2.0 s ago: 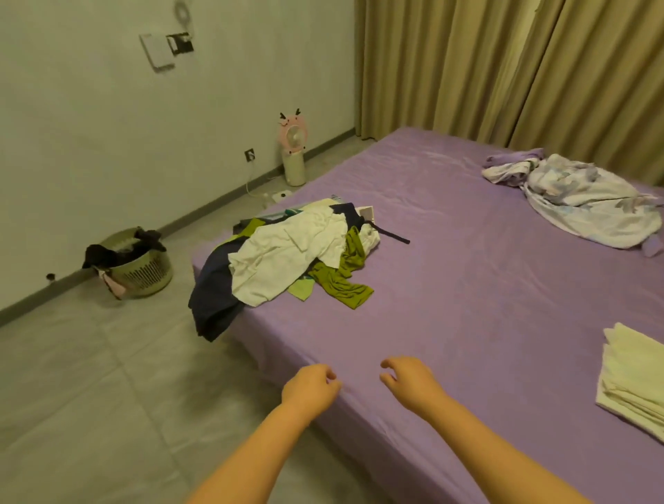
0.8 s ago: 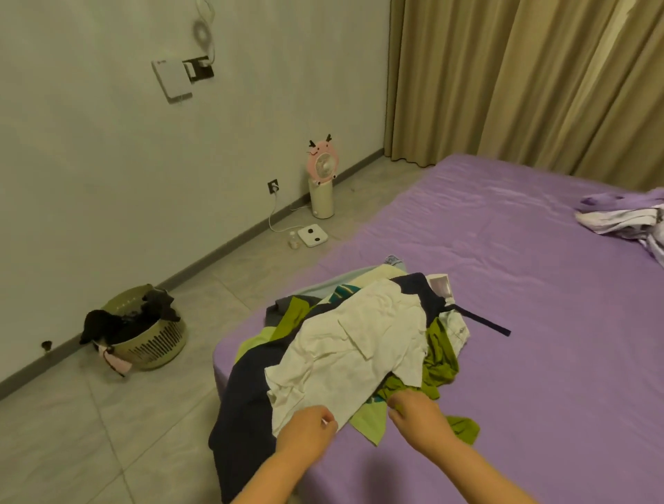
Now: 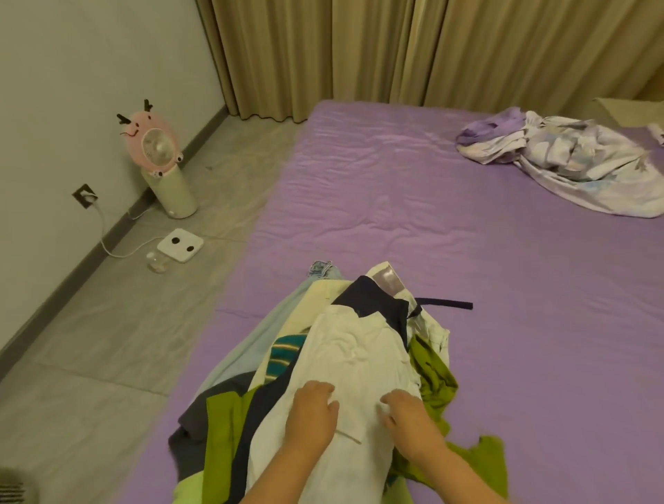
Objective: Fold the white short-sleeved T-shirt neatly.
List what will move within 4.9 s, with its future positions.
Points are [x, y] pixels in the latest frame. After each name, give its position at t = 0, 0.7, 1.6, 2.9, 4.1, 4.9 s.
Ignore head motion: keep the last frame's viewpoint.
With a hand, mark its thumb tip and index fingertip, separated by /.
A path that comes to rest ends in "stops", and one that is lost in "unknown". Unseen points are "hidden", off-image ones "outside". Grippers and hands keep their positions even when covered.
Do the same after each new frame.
white short-sleeved T-shirt: [351, 400] [361, 415] [634, 471] hidden hidden outside
left hand: [335, 392]/[331, 375] [305, 357]/[305, 366] [500, 124]/[466, 150] unknown
right hand: [382, 404]/[380, 393] [419, 360]/[417, 369] outside unknown

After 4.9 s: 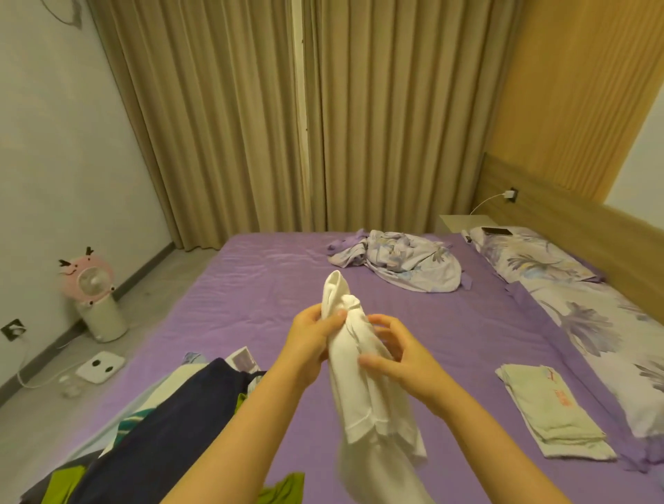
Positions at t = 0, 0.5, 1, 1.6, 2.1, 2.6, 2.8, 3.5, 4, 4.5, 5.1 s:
white short-sleeved T-shirt: [371, 405] [374, 413] [344, 412] [352, 411] [412, 379] [446, 388] [430, 375] [499, 418] [418, 405] [440, 409] [457, 430]
left hand: [347, 314]/[350, 312] [370, 322]/[367, 302] [365, 341]/[358, 344] [368, 358]/[353, 346] [394, 330]/[385, 334] [416, 294]/[431, 299] [393, 276]/[402, 284] [433, 337]/[443, 351] [400, 281]/[414, 294] [376, 320]/[368, 314] [433, 327]/[442, 337]
right hand: [357, 354]/[361, 326] [391, 308]/[373, 319] [361, 330]/[356, 326] [389, 323]/[364, 321] [460, 316]/[438, 317] [470, 331]/[469, 326] [463, 327]/[459, 333] [516, 303]/[548, 329] [443, 402]/[444, 388] [453, 319]/[435, 319] [476, 370]/[486, 368]

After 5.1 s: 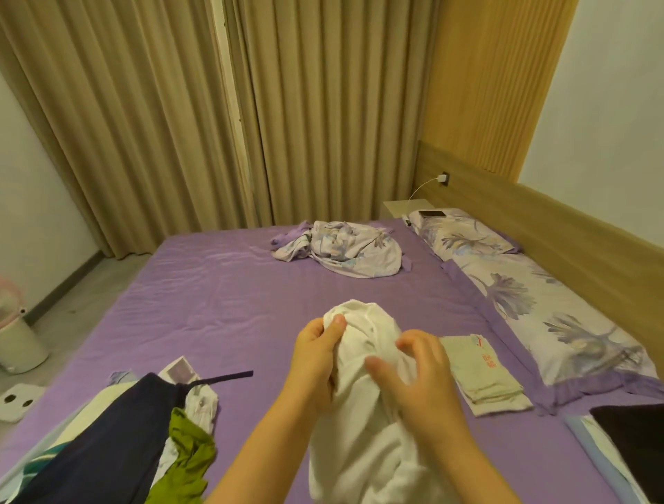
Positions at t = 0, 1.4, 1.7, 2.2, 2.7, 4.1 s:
white short-sleeved T-shirt: [363, 416] [334, 367] [337, 372] [388, 377] [369, 387] [356, 396]
left hand: [342, 316]/[352, 324] [306, 281]/[326, 285] [275, 276]/[282, 284] [339, 315]/[337, 324] [360, 271]/[361, 279] [346, 307]/[342, 307]
right hand: [374, 355]/[389, 350] [362, 323]/[359, 328] [372, 284]/[358, 299] [398, 283]/[399, 280] [374, 297]/[381, 299] [354, 317]/[341, 274]

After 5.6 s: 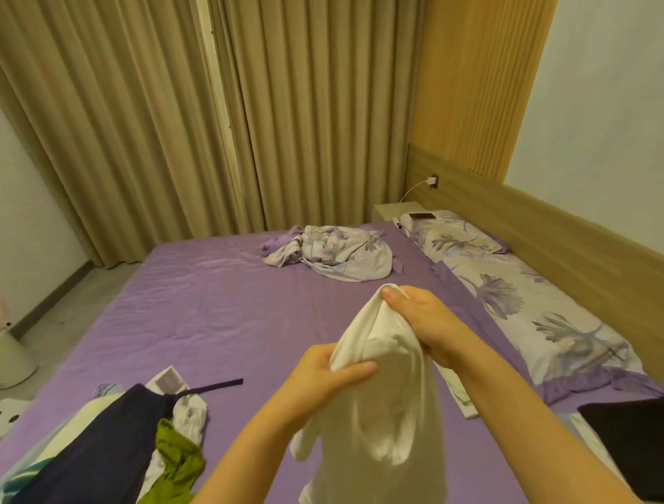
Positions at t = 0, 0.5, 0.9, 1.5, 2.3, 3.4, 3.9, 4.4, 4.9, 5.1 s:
white short-sleeved T-shirt: [382, 421] [359, 418] [355, 413] [393, 433] [397, 441] [419, 427] [405, 398] [392, 390] [410, 435] [384, 458]
left hand: [380, 364]/[379, 360] [341, 328]/[366, 339] [337, 346]/[343, 351] [396, 381]/[370, 353] [312, 356]/[305, 369] [292, 323]/[298, 322] [298, 270]/[296, 279] [280, 296]/[255, 325] [285, 334]/[269, 356] [286, 349]/[276, 364]
right hand: [380, 286]/[379, 307] [382, 354]/[384, 350] [407, 338]/[406, 343] [414, 358]/[404, 355] [463, 379]/[477, 377] [455, 333]/[488, 317] [475, 290]/[466, 292] [473, 279]/[473, 287] [461, 312]/[456, 315] [414, 331]/[421, 337]

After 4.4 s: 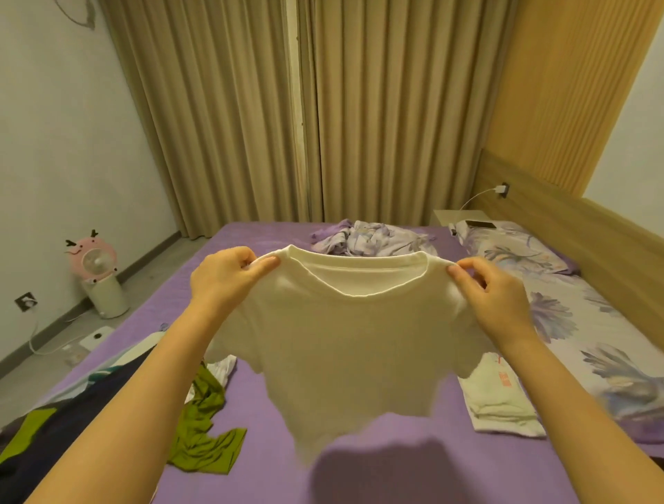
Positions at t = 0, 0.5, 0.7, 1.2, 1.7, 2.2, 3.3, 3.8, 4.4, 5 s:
white short-sleeved T-shirt: [353, 348] [360, 401] [350, 432] [341, 462] [349, 425] [350, 426] [354, 427] stops
left hand: [274, 252]/[252, 273] [271, 282]/[259, 300] [286, 308]/[276, 319] [299, 382]/[299, 388] [310, 355]/[311, 356] [362, 378]/[367, 372] [389, 420]/[386, 400] [301, 493]/[302, 480] outside outside
right hand: [451, 264]/[451, 272] [436, 295]/[434, 299] [407, 316]/[412, 323] [403, 394]/[405, 402] [397, 359]/[398, 363] [407, 377]/[424, 369] [414, 386]/[414, 379] [349, 493]/[343, 482] outside outside

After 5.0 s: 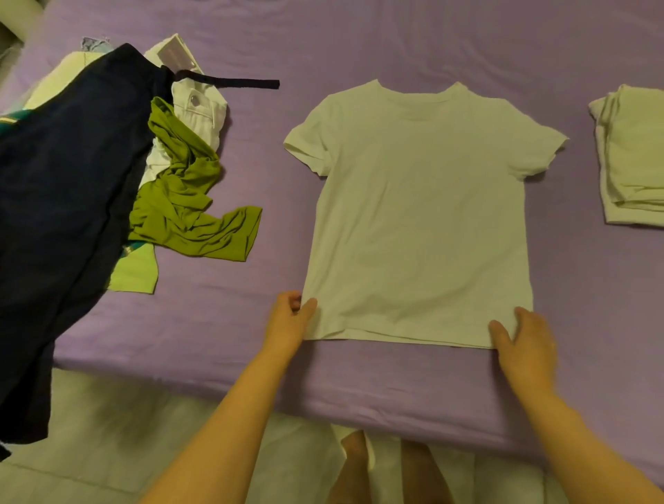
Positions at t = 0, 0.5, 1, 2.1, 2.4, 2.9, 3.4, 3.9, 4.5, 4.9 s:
white short-sleeved T-shirt: [423, 216] [422, 226] [422, 225] [420, 202] [420, 197] [418, 198] [419, 201] [421, 207] [400, 227] [405, 221]
left hand: [312, 301]/[299, 296] [302, 322]/[300, 329] [348, 300]/[332, 275] [286, 127]/[286, 128] [295, 132]/[287, 146] [300, 139]/[295, 146] [309, 142]/[293, 136] [374, 148]/[357, 123] [497, 172]/[488, 144] [511, 187]/[495, 149]
right hand: [496, 325]/[517, 316] [538, 342]/[549, 346] [489, 317]/[491, 301] [321, 145]/[322, 128] [319, 155]/[329, 136] [326, 135]/[341, 118] [316, 162]/[339, 121] [397, 160]/[407, 142] [532, 155]/[567, 138] [531, 155]/[542, 151]

